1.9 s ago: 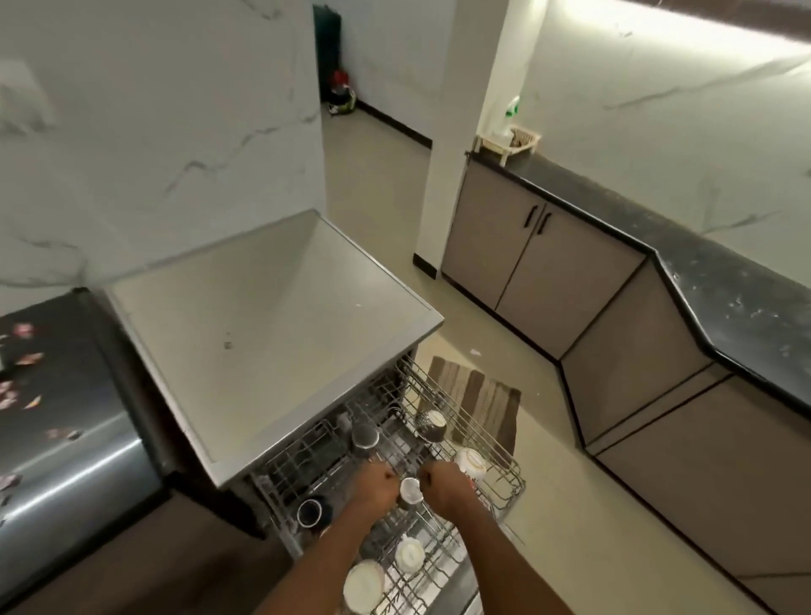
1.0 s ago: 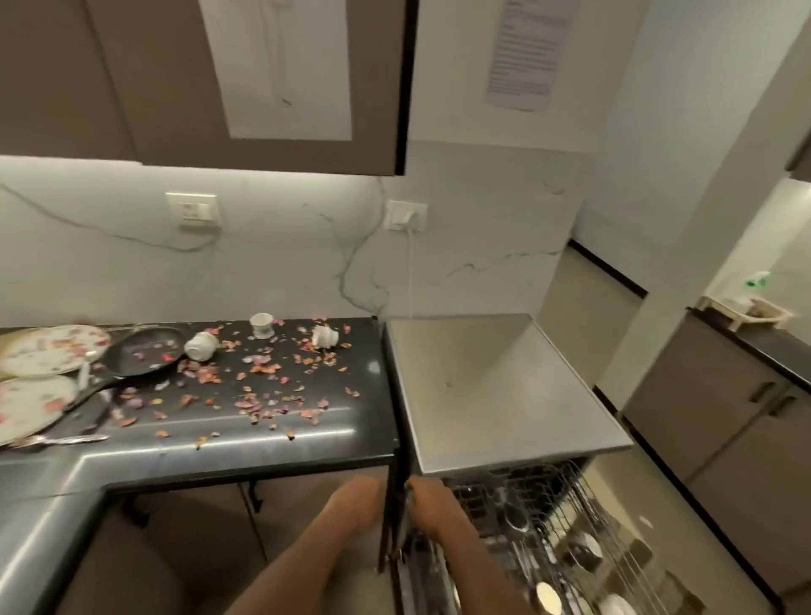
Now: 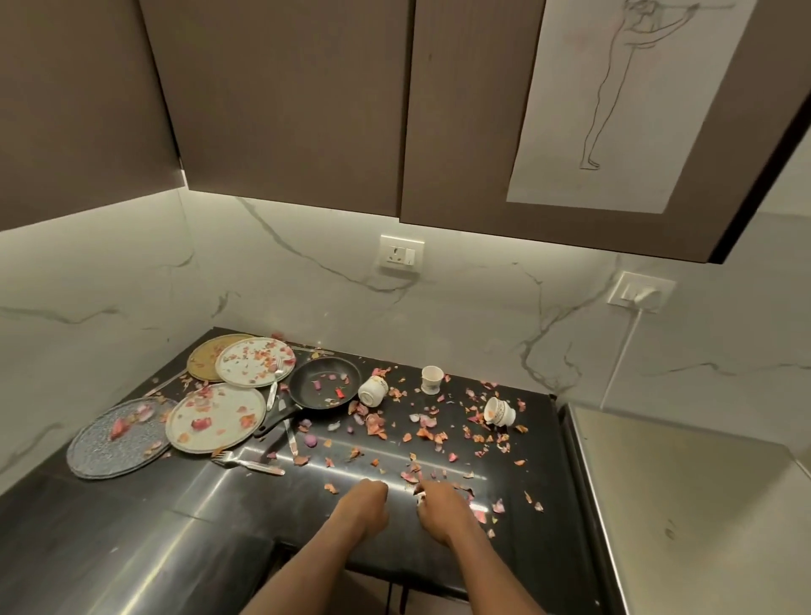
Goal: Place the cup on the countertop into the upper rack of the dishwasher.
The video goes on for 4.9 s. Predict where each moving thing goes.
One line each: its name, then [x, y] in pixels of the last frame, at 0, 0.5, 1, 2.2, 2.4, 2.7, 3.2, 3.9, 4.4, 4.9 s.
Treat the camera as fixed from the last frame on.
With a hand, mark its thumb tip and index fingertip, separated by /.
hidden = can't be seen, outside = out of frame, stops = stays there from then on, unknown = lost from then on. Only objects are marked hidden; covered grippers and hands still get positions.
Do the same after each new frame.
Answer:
small white footed cup: [499, 412] [499, 412] [494, 409] [427, 417] [424, 418] [419, 428] [458, 530] outside outside outside
left hand: [381, 503]/[379, 506] [417, 443]/[417, 441] [431, 408]/[427, 410] [440, 416]/[422, 407] [435, 427]/[422, 416] [430, 442]/[418, 428] [469, 553]/[463, 527] outside outside outside
right hand: [427, 502]/[419, 495] [467, 436]/[468, 426] [486, 417]/[500, 384] [419, 435]/[428, 419] [414, 440]/[416, 419] [406, 452]/[416, 427] [436, 556]/[453, 534] outside outside outside

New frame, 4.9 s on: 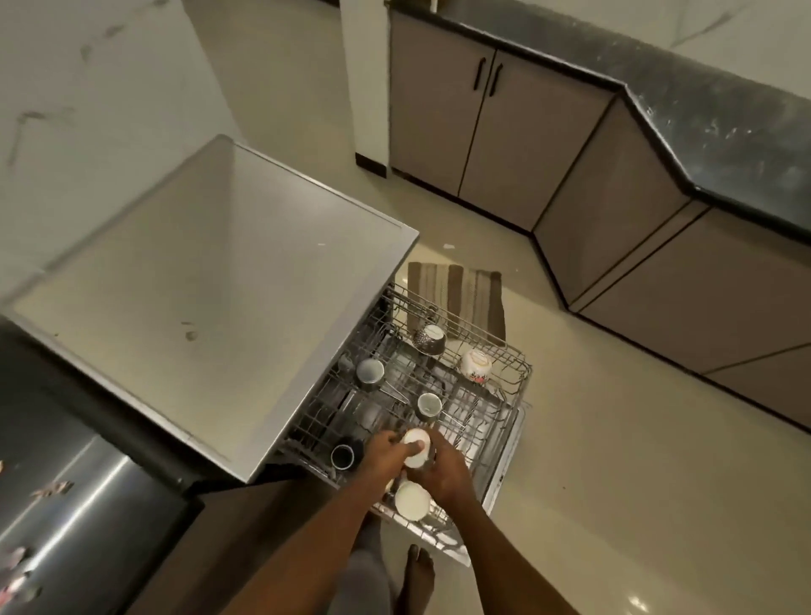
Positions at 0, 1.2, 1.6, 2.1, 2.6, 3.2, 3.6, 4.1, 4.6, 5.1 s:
left hand: [423, 449]/[410, 445] [410, 443]/[411, 436] [411, 440]/[414, 434] [409, 454]/[410, 454] [374, 494]/[381, 497] outside/[148, 604] outside outside outside outside
right hand: [401, 468]/[411, 434] [414, 452]/[420, 428] [415, 458]/[422, 418] [433, 456]/[435, 439] [420, 480]/[417, 482] [182, 578]/[202, 572] outside outside outside outside

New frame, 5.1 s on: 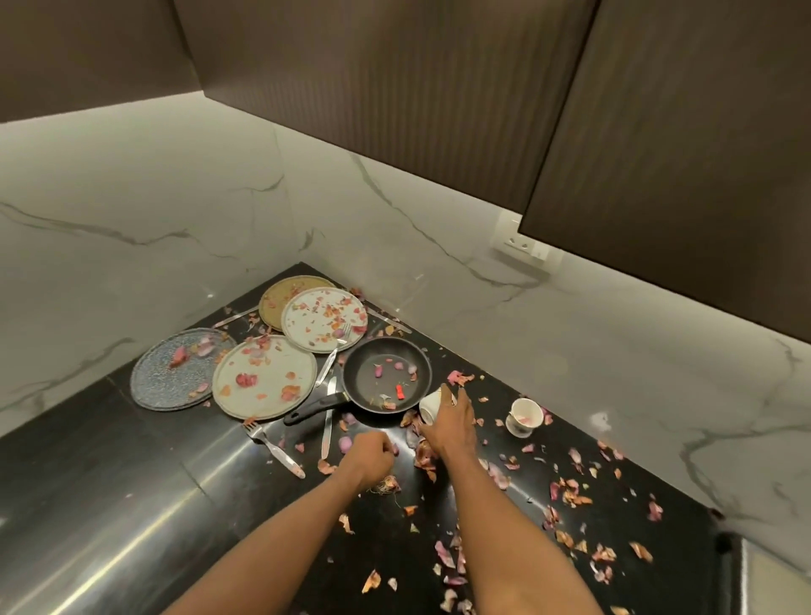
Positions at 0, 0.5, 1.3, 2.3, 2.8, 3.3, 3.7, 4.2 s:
round white teacup: [433, 406] [432, 412] [424, 494] outside outside outside outside outside
left hand: [384, 454]/[389, 466] [382, 460]/[387, 467] [420, 531]/[423, 478] outside outside outside outside outside
right hand: [422, 425]/[448, 386] [417, 421]/[446, 398] [428, 492]/[427, 499] outside outside outside outside outside

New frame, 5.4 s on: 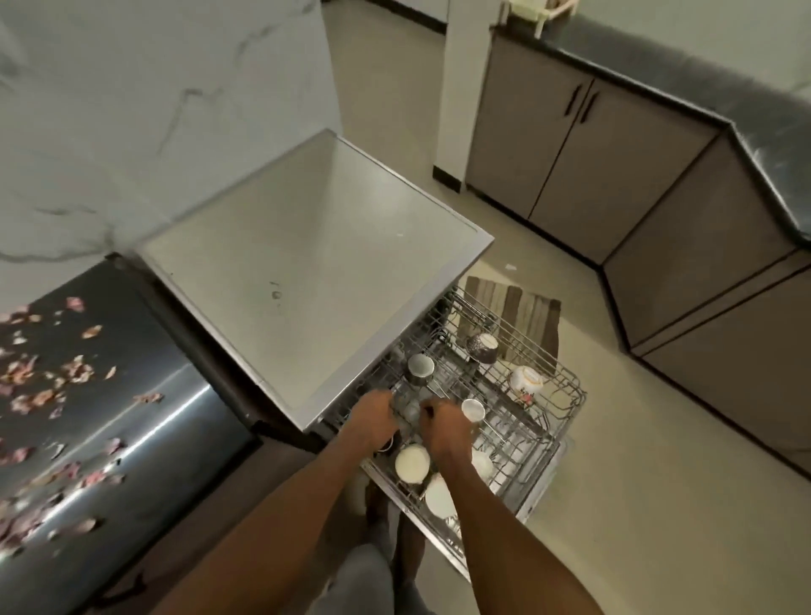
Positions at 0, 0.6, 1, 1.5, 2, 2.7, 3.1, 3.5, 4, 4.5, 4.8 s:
left hand: [387, 414]/[391, 415] [220, 477]/[229, 457] outside outside outside outside outside outside outside outside outside
right hand: [428, 413]/[422, 419] [268, 434]/[277, 437] [39, 567]/[65, 563] outside outside outside outside outside outside outside outside

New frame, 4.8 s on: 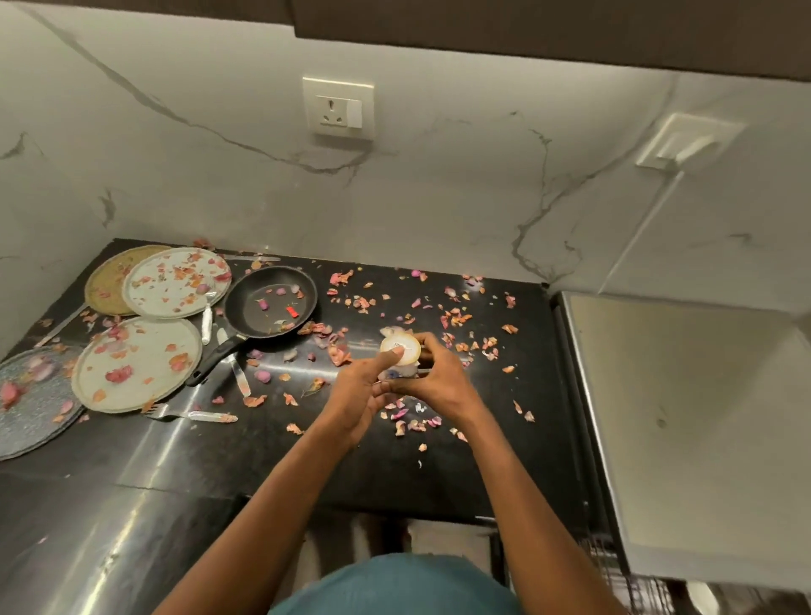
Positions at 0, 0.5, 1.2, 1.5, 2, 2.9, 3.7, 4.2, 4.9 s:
small white patterned cup: [400, 354] [512, 487] outside outside outside outside outside stops
left hand: [401, 357]/[404, 355] [512, 499]/[506, 490] outside outside outside outside outside outside outside
right hand: [385, 383]/[403, 343] [483, 524]/[526, 482] outside outside outside outside outside outside outside

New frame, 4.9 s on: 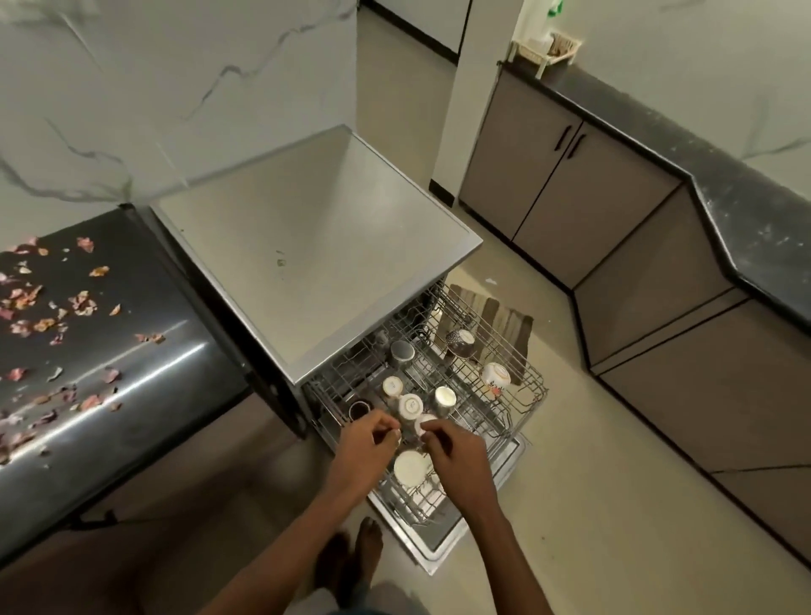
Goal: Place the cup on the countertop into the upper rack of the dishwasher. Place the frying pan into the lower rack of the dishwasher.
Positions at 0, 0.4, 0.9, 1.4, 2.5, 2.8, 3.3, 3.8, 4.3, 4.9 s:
grey wire upper dishwasher rack: [427, 393] [427, 393] [427, 393] [427, 393] [427, 390] [425, 388] [405, 369] [388, 348] [377, 337] [360, 315]
left hand: [398, 432]/[402, 431] [428, 438]/[430, 435] [535, 499]/[534, 496] [562, 530]/[569, 533] [489, 491]/[485, 474] [484, 493]/[480, 475] [464, 465]/[460, 447] [439, 437]/[432, 419] [433, 415]/[415, 392] [423, 381]/[397, 372]
right hand: [430, 436]/[420, 428] [470, 453]/[461, 448] [579, 460]/[569, 459] [610, 491]/[596, 487] [520, 433]/[515, 430] [526, 432]/[515, 431] [502, 410]/[493, 408] [482, 385]/[470, 382] [467, 372]/[458, 370] [434, 339]/[428, 337]

